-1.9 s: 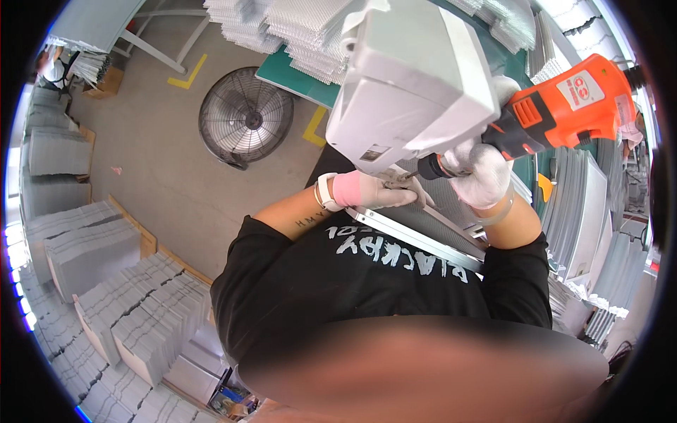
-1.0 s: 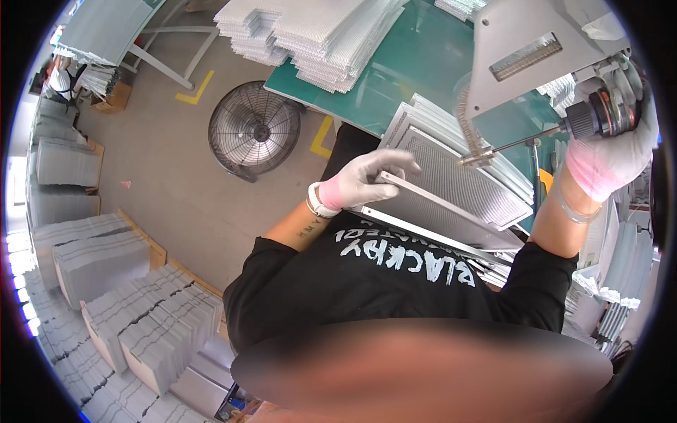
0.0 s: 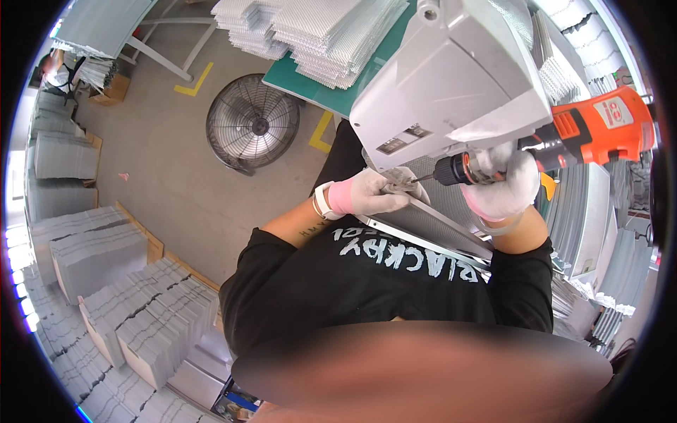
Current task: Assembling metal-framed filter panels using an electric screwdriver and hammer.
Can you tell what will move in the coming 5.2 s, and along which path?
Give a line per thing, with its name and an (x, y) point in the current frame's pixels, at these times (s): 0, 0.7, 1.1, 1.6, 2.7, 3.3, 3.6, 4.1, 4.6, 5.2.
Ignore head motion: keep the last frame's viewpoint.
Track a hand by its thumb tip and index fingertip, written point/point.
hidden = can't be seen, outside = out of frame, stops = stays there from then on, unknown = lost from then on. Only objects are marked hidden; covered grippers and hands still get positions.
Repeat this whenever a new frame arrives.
orange electric screwdriver with grey screw feeder: (508, 132) (497, 122) (508, 120) (501, 120) (640, 225) (554, 174) (515, 143) (609, 204) (597, 196) (504, 127)
metal-framed mesh filter panel: (421, 242) (421, 242) (421, 242) (421, 242) (444, 225) (428, 242) (431, 229) (438, 233) (438, 230) (436, 225)
metal-framed mesh filter panel: (434, 222) (433, 226) (436, 227) (434, 228) (435, 186) stops
left hand: (405, 203)/(415, 195) (410, 213)/(418, 206) (411, 209)/(423, 201) (409, 212)/(418, 208) (377, 176)/(383, 163) (386, 233)/(394, 228) (397, 224)/(406, 211) (370, 209)/(382, 205) (377, 215)/(391, 209) (405, 218)/(415, 211)
right hand: (505, 132)/(509, 87) (467, 141)/(481, 138) (481, 146)/(488, 88) (445, 137)/(473, 101) unknown

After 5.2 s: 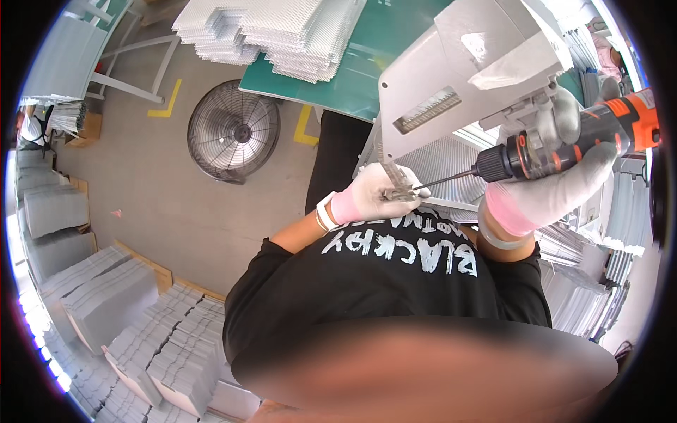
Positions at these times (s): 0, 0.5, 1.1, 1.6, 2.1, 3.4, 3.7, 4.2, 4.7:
orange electric screwdriver with grey screw feeder: (524, 116) (499, 124) (491, 148) (525, 141) (623, 124) (624, 111) stops
metal-framed mesh filter panel: (450, 206) (450, 215) (445, 213) (455, 215) (463, 186) (434, 187) (448, 187) (458, 176) (489, 177)
metal-framed mesh filter panel: (439, 169) (439, 169) (439, 169) (439, 169) (439, 169) (449, 150) (443, 157) (466, 150) (491, 166)
metal-framed mesh filter panel: hidden hidden hidden hidden hidden hidden hidden (467, 139) (492, 158)
metal-framed mesh filter panel: hidden hidden hidden hidden hidden hidden hidden (470, 131) (494, 151)
metal-framed mesh filter panel: hidden hidden hidden hidden hidden hidden hidden (473, 124) (496, 145)
metal-framed mesh filter panel: hidden hidden hidden hidden hidden hidden hidden (477, 117) (499, 140)
metal-framed mesh filter panel: hidden hidden hidden hidden hidden hidden hidden (477, 110) (501, 133)
left hand: (414, 202)/(422, 193) (422, 209)/(431, 200) (426, 214)/(424, 205) (423, 214)/(426, 205) (415, 160)/(406, 134) (341, 198)/(336, 167) (397, 192)/(357, 86) (402, 157)/(374, 73) (429, 183)/(390, 80)
right hand: (618, 157)/(586, 98) (571, 173)/(566, 78) (535, 198)/(533, 96) (591, 168)/(573, 95) unknown

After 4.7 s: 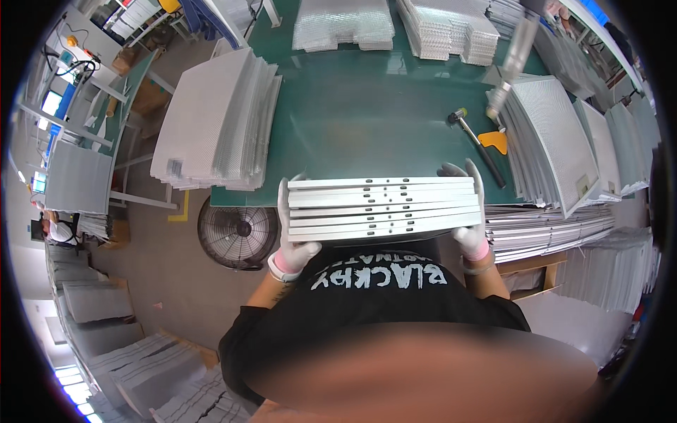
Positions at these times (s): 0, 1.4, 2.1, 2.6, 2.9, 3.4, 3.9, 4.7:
orange electric screwdriver with grey screw feeder: (516, 53) (463, 78) (474, 135) (429, 124) (433, 127) (428, 123) (448, 138) (455, 118)
metal-framed mesh filter panel: (383, 227) (396, 237) (407, 244) (407, 243) (413, 244) (409, 243) (418, 244) (419, 239)
metal-framed mesh filter panel: (383, 217) (413, 215) (413, 215) (413, 215) (413, 215) (413, 215) hidden hidden
metal-framed mesh filter panel: (383, 201) (412, 205) stops
metal-framed mesh filter panel: (383, 195) (385, 173) hidden hidden hidden hidden hidden hidden
metal-framed mesh filter panel: (383, 188) (381, 167) hidden hidden hidden hidden hidden hidden
metal-framed mesh filter panel: (383, 181) (379, 162) hidden hidden hidden hidden hidden hidden
left hand: (318, 254)/(283, 179) (386, 231)/(380, 227) (393, 228)/(386, 225) (391, 235)/(382, 234) (398, 234)/(388, 233) (400, 237)/(389, 232) (408, 239)/(411, 220) (400, 239)/(398, 209)

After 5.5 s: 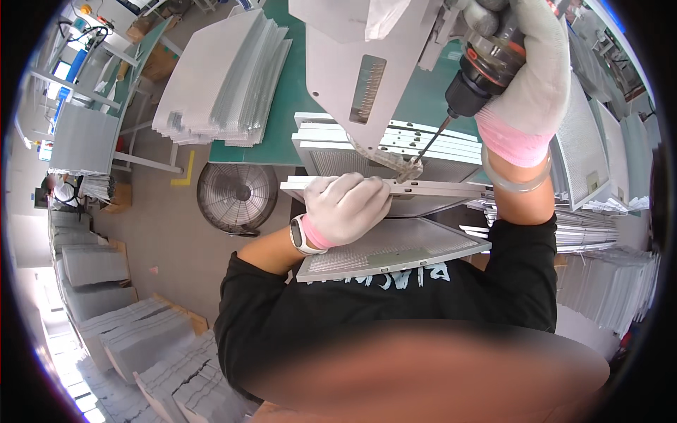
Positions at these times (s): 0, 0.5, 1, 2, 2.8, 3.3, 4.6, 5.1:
orange electric screwdriver with grey screw feeder: (444, 53) (439, 62) (435, 80) (457, 51) (450, 53) (452, 78) (450, 35) (456, 47)
metal-framed mesh filter panel: (397, 196) (406, 201) (412, 200) hidden (408, 245) stops
metal-framed mesh filter panel: (389, 161) (389, 161) (393, 171) (401, 194) (409, 198) (411, 200) (400, 229) (400, 229)
metal-framed mesh filter panel: hidden hidden hidden (409, 164) (409, 164) (409, 164) (401, 178) (400, 185)
left hand: (380, 198)/(383, 187) (388, 193)/(382, 186) (394, 198)/(390, 183) (372, 195)/(388, 160) (389, 193)/(374, 190) (399, 190)/(387, 183) (381, 177)/(400, 144) (384, 187)/(388, 182)
right hand: outside (514, 3)/outside (475, 73)/(458, 59) (534, 38)/(525, 21) (547, 8)/outside (472, 76)/(483, 45) outside outside

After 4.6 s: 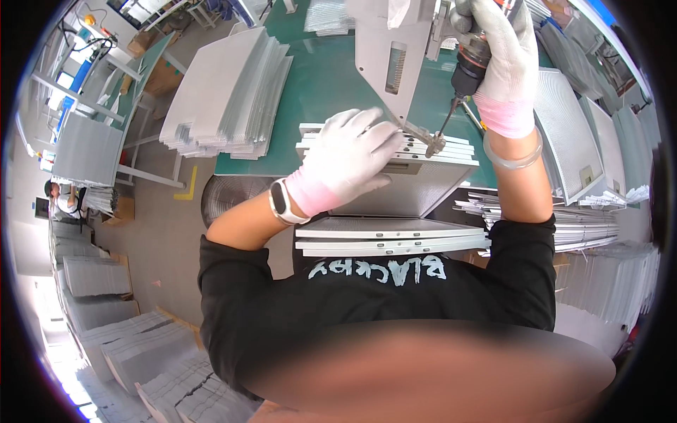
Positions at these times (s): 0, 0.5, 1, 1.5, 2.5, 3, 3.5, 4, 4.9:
orange electric screwdriver with grey screw feeder: (439, 48) (444, 58) (456, 65) (423, 75) (434, 87) (425, 83) (408, 109) (420, 128) (467, 66)
metal-framed mesh filter panel: (400, 182) (399, 190) (407, 193) (409, 196) (425, 200) (423, 199) (428, 202) (448, 211) (392, 223)
metal-framed mesh filter panel: hidden (398, 157) (398, 157) (398, 157) hidden hidden hidden hidden (399, 180)
left hand: (382, 183)/(399, 151) (385, 192)/(389, 187) (391, 187)/(393, 175) (396, 189)/(381, 185) (408, 199)/(426, 173) (404, 196)/(411, 174) (398, 196)/(405, 179) (389, 195)/(399, 170) (377, 175)/(392, 154)
right hand: outside outside outside/(492, 1) (475, 23)/(469, 18) (467, 97)/(434, 46) (494, 51)/(455, 38) (437, 122)/(394, 41) (443, 150)/(390, 74) (499, 45)/(493, 31)

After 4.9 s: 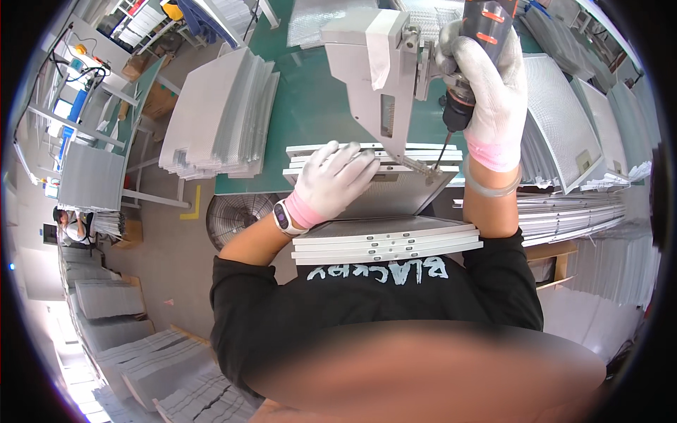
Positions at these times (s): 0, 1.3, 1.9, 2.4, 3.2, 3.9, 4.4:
orange electric screwdriver with grey screw feeder: (434, 69) (380, 77) (354, 94) (392, 69) (400, 46) (385, 57) (377, 62)
metal-framed mesh filter panel: (386, 188) (391, 196) (391, 194) (388, 193) (384, 218) stops
metal-framed mesh filter panel: (381, 157) (381, 157) (381, 157) (381, 157) (387, 181) (377, 180) (383, 181)
left hand: (367, 184)/(378, 162) (379, 194)/(363, 189) (382, 192)/(360, 192) (368, 186)/(363, 177) (335, 216)/(375, 178) (364, 184)/(366, 167) (364, 185)/(366, 179)
right hand: (464, 41)/(457, 27) (387, 78)/(421, 17) (357, 117)/(368, 49) (410, 42)/outside (454, 27)/outside (422, 3)/outside (412, 20)/outside

